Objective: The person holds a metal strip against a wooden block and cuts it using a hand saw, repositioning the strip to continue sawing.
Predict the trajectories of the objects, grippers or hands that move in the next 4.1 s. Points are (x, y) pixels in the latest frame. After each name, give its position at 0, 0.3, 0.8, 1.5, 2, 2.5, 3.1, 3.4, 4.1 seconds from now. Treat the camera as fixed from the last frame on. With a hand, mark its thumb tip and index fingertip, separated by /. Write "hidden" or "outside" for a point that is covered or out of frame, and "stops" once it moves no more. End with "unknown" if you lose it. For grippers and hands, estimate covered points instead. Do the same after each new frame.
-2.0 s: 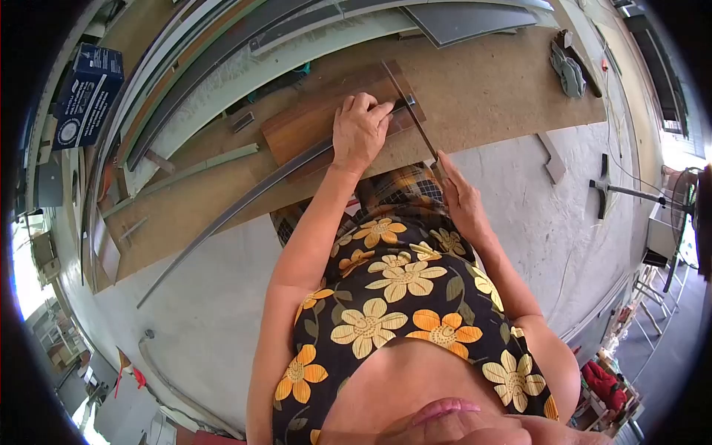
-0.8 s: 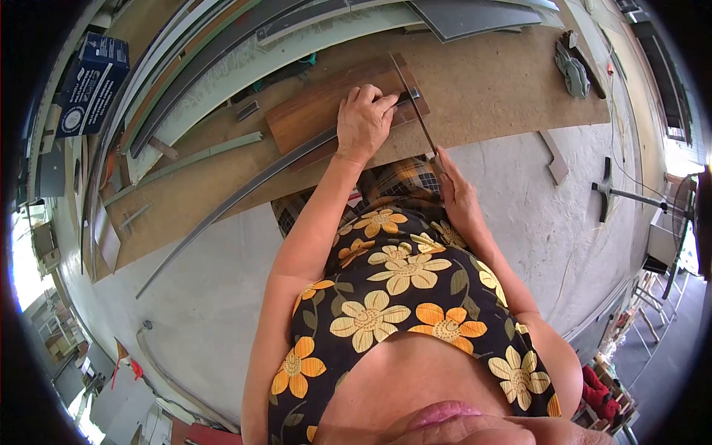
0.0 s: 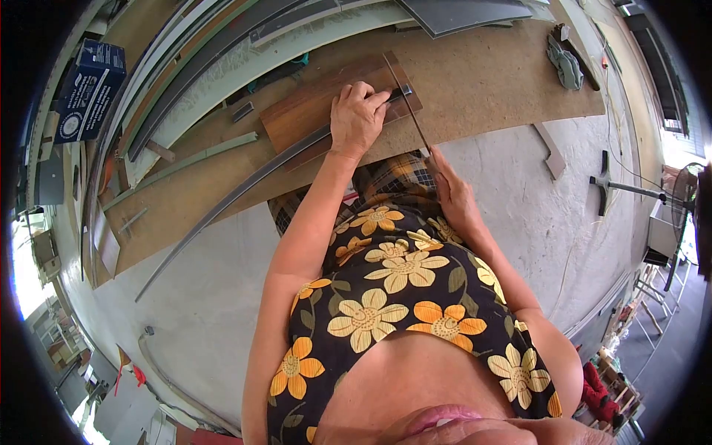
hand saw with wooden handle: (416, 121) (408, 103) (424, 138) (418, 119) (418, 120) (402, 93) (404, 95) (415, 117) (406, 98)
right hand: (439, 175)/(435, 147) (432, 150)/(427, 125) (447, 190)/(443, 163) (443, 174)/(439, 146) (444, 174)/(440, 147) (426, 141)/(420, 113) (425, 135)/(419, 109) (440, 174)/(436, 147) (429, 146)/(424, 121)

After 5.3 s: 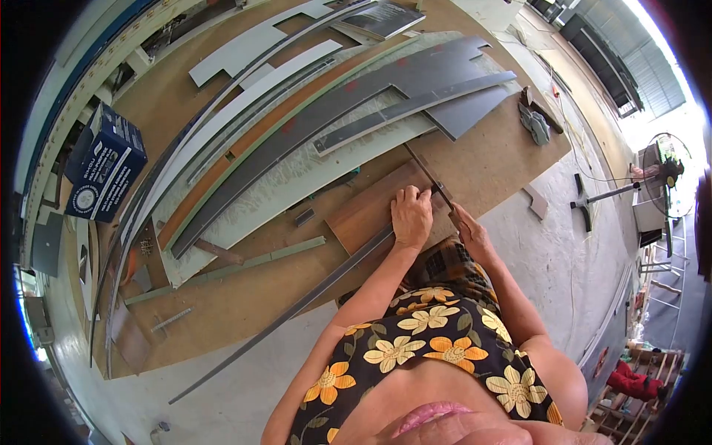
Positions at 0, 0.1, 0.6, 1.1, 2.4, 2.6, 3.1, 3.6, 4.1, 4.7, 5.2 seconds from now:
hand saw with wooden handle: (438, 188) (438, 188) (440, 190) (445, 195) (441, 192) (443, 192) (440, 192) (440, 191) (443, 196) (444, 198) (448, 204)
long dark gray metal strip: (339, 273) (340, 271) (344, 268) (344, 269) (347, 268) (345, 269) (346, 269) (348, 268) stops
right hand: (461, 225)/(455, 204) (460, 224)/(454, 203) (460, 222)/(454, 202) (460, 220)/(454, 200) (459, 222)/(454, 202) (460, 221)/(456, 201) (458, 222)/(454, 202) (458, 221)/(453, 202) (462, 228)/(457, 208) (465, 236)/(459, 215) (468, 238)/(463, 218)

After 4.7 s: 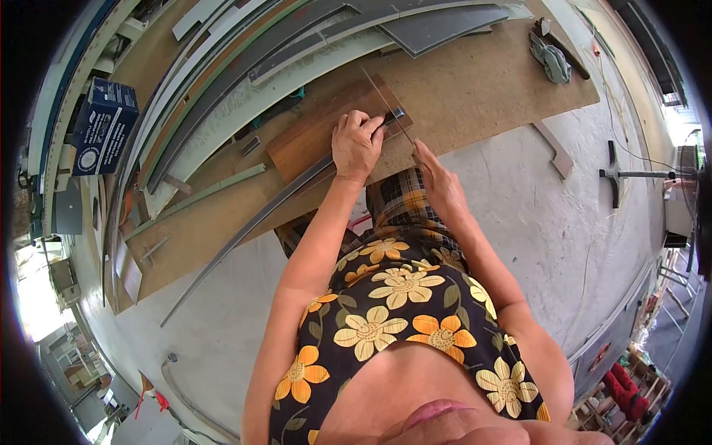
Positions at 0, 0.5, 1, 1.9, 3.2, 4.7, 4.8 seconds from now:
hand saw with wooden handle: (398, 122) (403, 130) (403, 129) (403, 130) (406, 135) (405, 129) (412, 145)
right hand: (424, 170)/(419, 144) (427, 174)/(422, 148) (428, 172)/(421, 146) (429, 174)/(424, 150) (432, 182)/(427, 158) (427, 177)/(424, 152) (435, 195)/(432, 170)

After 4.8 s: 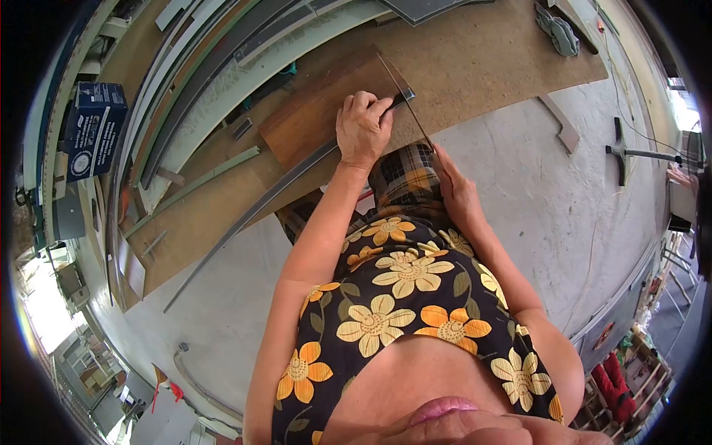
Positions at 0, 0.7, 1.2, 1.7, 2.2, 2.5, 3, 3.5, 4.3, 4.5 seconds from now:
hand saw with wooden handle: (415, 118) (417, 117) (408, 101) (418, 108) (419, 111) (418, 111) (417, 107) (411, 96) stops
brown wooden block: (327, 108) (327, 108) (330, 112) (344, 113) stops
left hand: (389, 113)/(389, 101) (389, 110)/(388, 99) (385, 95)/(363, 66) (390, 102)/(379, 84) (390, 105)/(385, 94) (393, 105)/(389, 90) stops
right hand: (441, 171)/(437, 144) (446, 168)/(441, 140) (439, 141)/(430, 116) (446, 156)/(441, 131) (448, 162)/(442, 134) (449, 164)/(443, 135) (447, 160)/(442, 132) (440, 148)/(433, 119) stops

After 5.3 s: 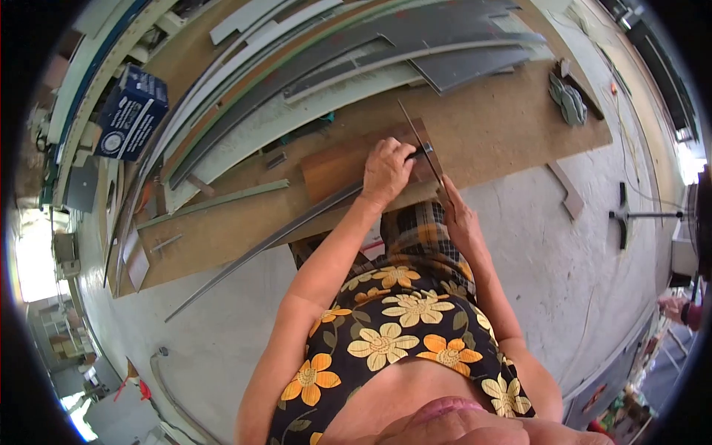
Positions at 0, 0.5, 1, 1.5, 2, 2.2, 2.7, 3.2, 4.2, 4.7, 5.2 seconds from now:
hand saw with wooden handle: (427, 157) (427, 157) (421, 144) (421, 146) (427, 158) (425, 150) (421, 146) (435, 174) (440, 182) (453, 181) (480, 169)
long dark gray metal strip: (307, 217) (314, 212) (316, 211) (317, 209) (316, 210) (316, 209) (315, 210) (314, 211) (313, 211) (310, 210) (319, 192)
left hand: (412, 162)/(411, 150) (413, 162)/(413, 152) (414, 161)/(414, 151) (414, 161)/(413, 151) (414, 160)/(413, 151) (414, 161)/(413, 152) (414, 162)/(414, 153) (415, 163)/(415, 154) (324, 215)/(307, 194) (289, 230)/(281, 224) (315, 203)/(306, 193)
right hand: (447, 205)/(446, 177) (446, 208)/(443, 179) (440, 188)/(436, 161) (443, 194)/(438, 165) (450, 204)/(444, 177) (448, 197)/(442, 169) (443, 190)/(438, 164) (454, 216)/(450, 192) (461, 234)/(458, 206) (471, 231)/(469, 203) (491, 217)/(491, 193)

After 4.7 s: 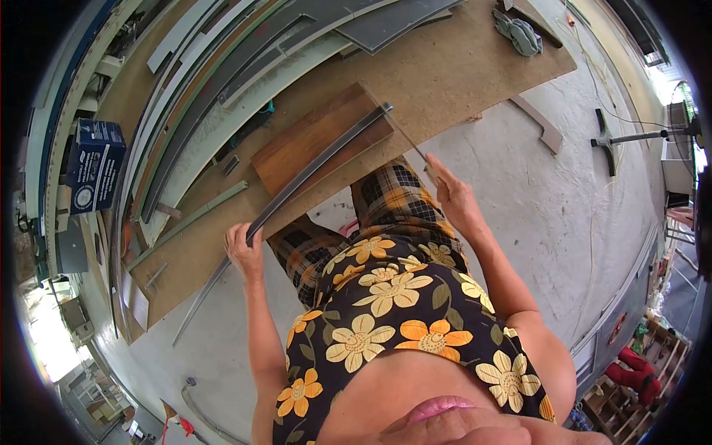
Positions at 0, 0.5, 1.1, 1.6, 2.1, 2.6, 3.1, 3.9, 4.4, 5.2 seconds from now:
hand saw with wooden handle: (407, 138) (433, 119) (446, 114) (446, 114) (455, 118) (442, 122) (395, 136) (391, 135) (390, 134) (398, 132)
long dark gray metal strip: (275, 205) (276, 185) (286, 183) stops
left hand: (259, 229)/(250, 226) (275, 196)/(263, 189) (289, 190)/(278, 182) (331, 165)/(322, 148) (350, 147)/(351, 133) (350, 147)/(350, 133) (349, 146)/(349, 134) (340, 152)/(340, 138) (360, 138)/(355, 120) (368, 132)/(369, 118)
right hand: (439, 185)/(430, 157) (458, 165)/(452, 141) (467, 162)/(462, 139) (466, 163)/(462, 140) (484, 160)/(475, 138) (474, 175)/(465, 148) (430, 190)/(421, 161) (421, 183)/(411, 154) (422, 182)/(413, 153) (424, 179)/(418, 151)

